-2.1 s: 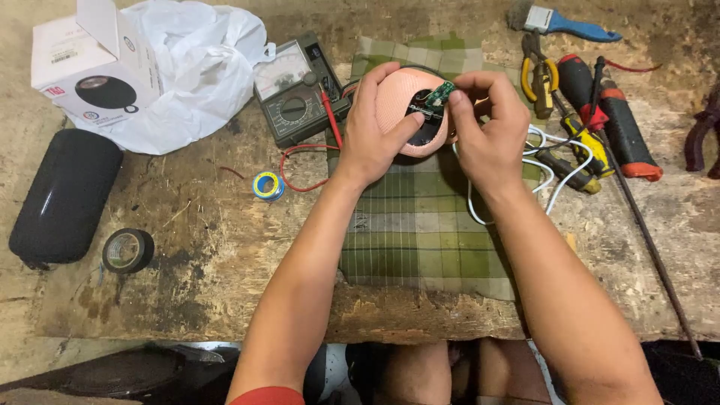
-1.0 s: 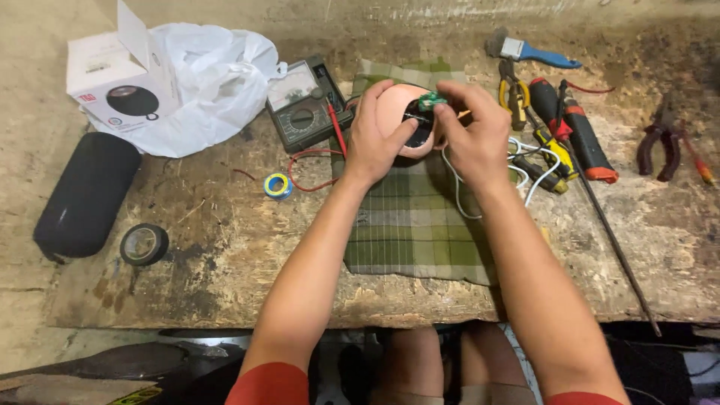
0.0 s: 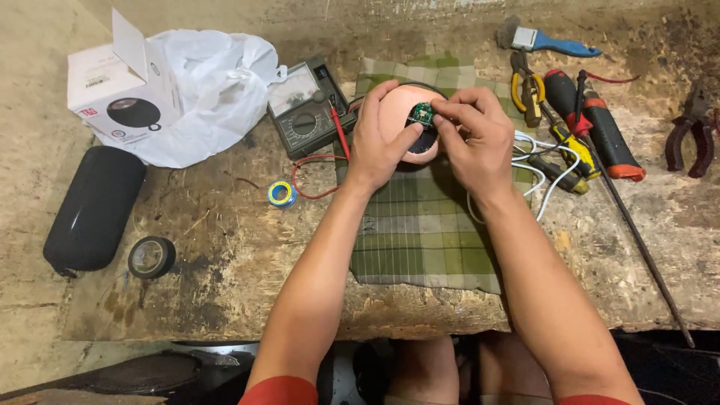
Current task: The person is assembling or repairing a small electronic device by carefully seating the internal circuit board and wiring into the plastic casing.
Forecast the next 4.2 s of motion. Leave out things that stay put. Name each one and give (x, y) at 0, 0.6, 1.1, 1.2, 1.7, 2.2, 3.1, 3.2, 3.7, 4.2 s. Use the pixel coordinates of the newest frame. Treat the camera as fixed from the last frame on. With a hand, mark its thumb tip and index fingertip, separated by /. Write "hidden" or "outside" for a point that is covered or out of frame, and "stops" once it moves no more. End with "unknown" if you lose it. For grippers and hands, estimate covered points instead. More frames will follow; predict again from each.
small green circuit board: (421, 114) (433, 111) (424, 111) (424, 111) (437, 105) (424, 113) stops
right hand: (441, 114)/(435, 103) (453, 105)/(445, 102) (437, 117)/(437, 105) (436, 120)/(436, 101) (458, 108)/(441, 97) (436, 118)/(431, 107) (436, 117)/(427, 105) (438, 117)/(429, 106) (442, 118)/(434, 113) (440, 111)/(436, 107)

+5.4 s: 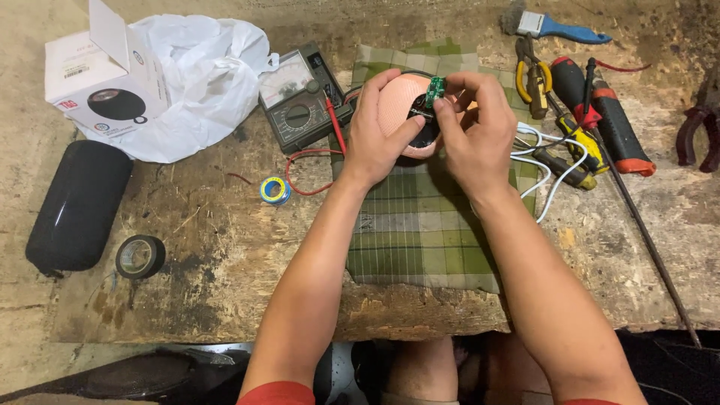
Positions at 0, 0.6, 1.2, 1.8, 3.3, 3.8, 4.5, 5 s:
small green circuit board: (435, 90) (426, 107) (424, 103) (425, 104) (426, 105) (431, 95) (421, 104) (421, 102)
right hand: (443, 99)/(449, 84) (453, 103)/(430, 91) (442, 102)/(435, 90) (447, 103)/(440, 94) (452, 100)/(435, 92) (452, 96)/(444, 88) (428, 112)/(434, 93) (427, 108)/(432, 95)

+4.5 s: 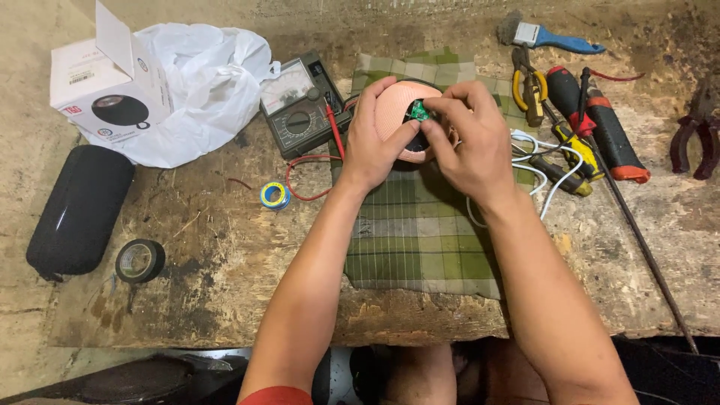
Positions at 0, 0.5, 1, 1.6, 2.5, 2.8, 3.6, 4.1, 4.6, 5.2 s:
small green circuit board: (419, 111) (419, 109) (440, 103) (453, 97) (433, 106) (429, 106) (438, 107) (441, 100) (439, 92) (437, 100)
left hand: (413, 124)/(393, 82) (416, 125)/(392, 80) (419, 126)/(393, 80) (419, 127)/(394, 81) (414, 122)/(393, 82) (414, 122)/(393, 81) (414, 117)/(403, 87) (416, 116)/(421, 98) (418, 117)/(426, 110) (418, 118)/(424, 109)
right hand: (426, 118)/(431, 101) (425, 115)/(429, 102) (438, 109)/(449, 77) (463, 97)/(471, 88) (442, 106)/(446, 98) (436, 107)/(442, 96) (451, 102)/(444, 101) (463, 90)/(456, 95) (446, 102)/(455, 98) (445, 108)/(447, 111)

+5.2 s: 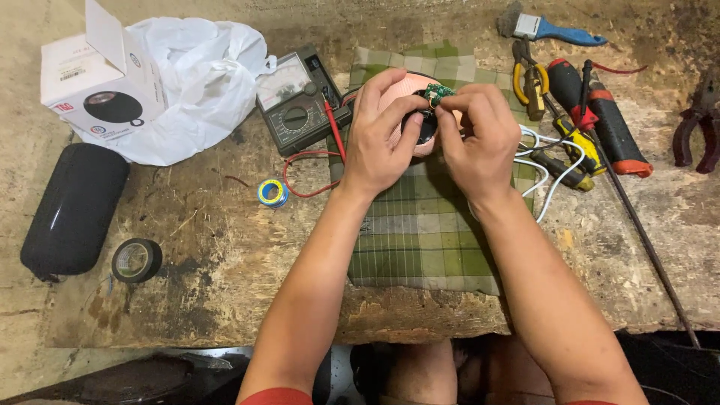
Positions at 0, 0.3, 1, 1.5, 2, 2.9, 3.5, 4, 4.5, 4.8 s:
small green circuit board: (436, 94) (435, 95) (433, 101) (429, 103) (423, 104) (421, 106) (423, 117) stops
left hand: (417, 114)/(424, 104) (416, 115)/(420, 107) (418, 116)/(422, 93) (418, 116)/(421, 100) (417, 116)/(410, 86) (416, 118)/(409, 91) (426, 127)/(407, 108) stops

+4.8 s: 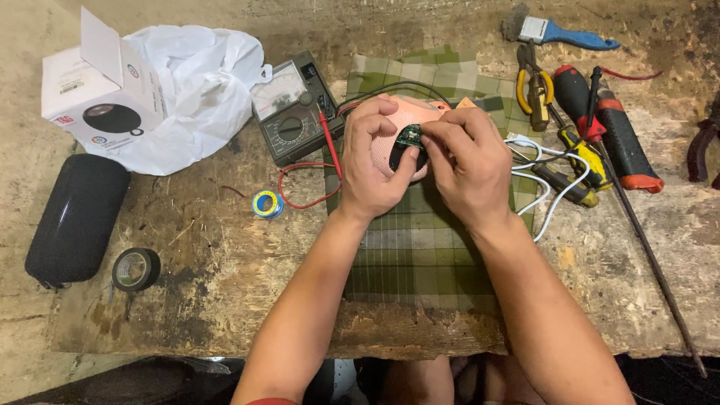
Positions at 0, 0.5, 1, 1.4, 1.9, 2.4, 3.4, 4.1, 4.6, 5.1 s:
left hand: (415, 144)/(394, 134) (415, 143)/(391, 131) (412, 148)/(389, 135) (413, 146)/(389, 133) (413, 146)/(389, 133) (412, 145)/(390, 134) (414, 149)/(390, 134) (411, 146)/(389, 133) (406, 141)/(385, 127) (406, 139)/(387, 120)

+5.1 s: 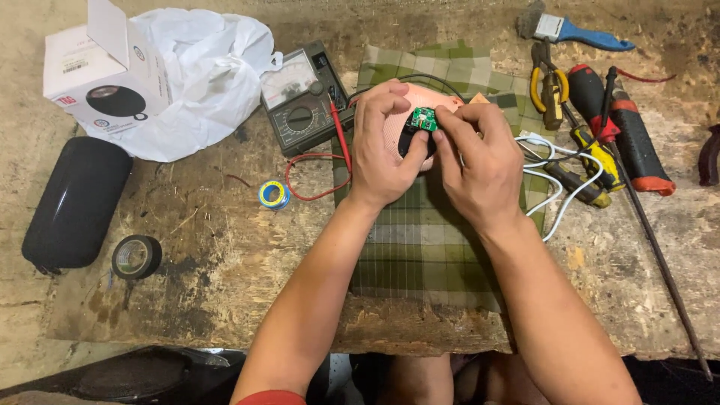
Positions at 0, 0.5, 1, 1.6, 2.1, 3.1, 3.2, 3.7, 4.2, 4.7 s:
small green circuit board: (424, 118) (426, 118) (429, 114) (428, 112) (431, 109) (426, 113) (425, 114) (428, 112) (436, 104) (441, 99)
left hand: (422, 130)/(405, 109) (424, 128)/(414, 106) (422, 123)/(418, 111) (428, 125)/(419, 110) (423, 121)/(418, 110) (417, 122)/(416, 108) (416, 122)/(415, 109) (417, 124)/(415, 111) (426, 139)/(410, 88) (431, 162)/(416, 89)
right hand: (439, 127)/(438, 110) (444, 122)/(442, 122) (451, 118)/(448, 118) (447, 118)/(438, 115) (442, 118)/(451, 100) (442, 124)/(441, 119) (440, 127)/(439, 121) (440, 124)/(450, 111) (456, 114)/(455, 108) (433, 122)/(440, 113)

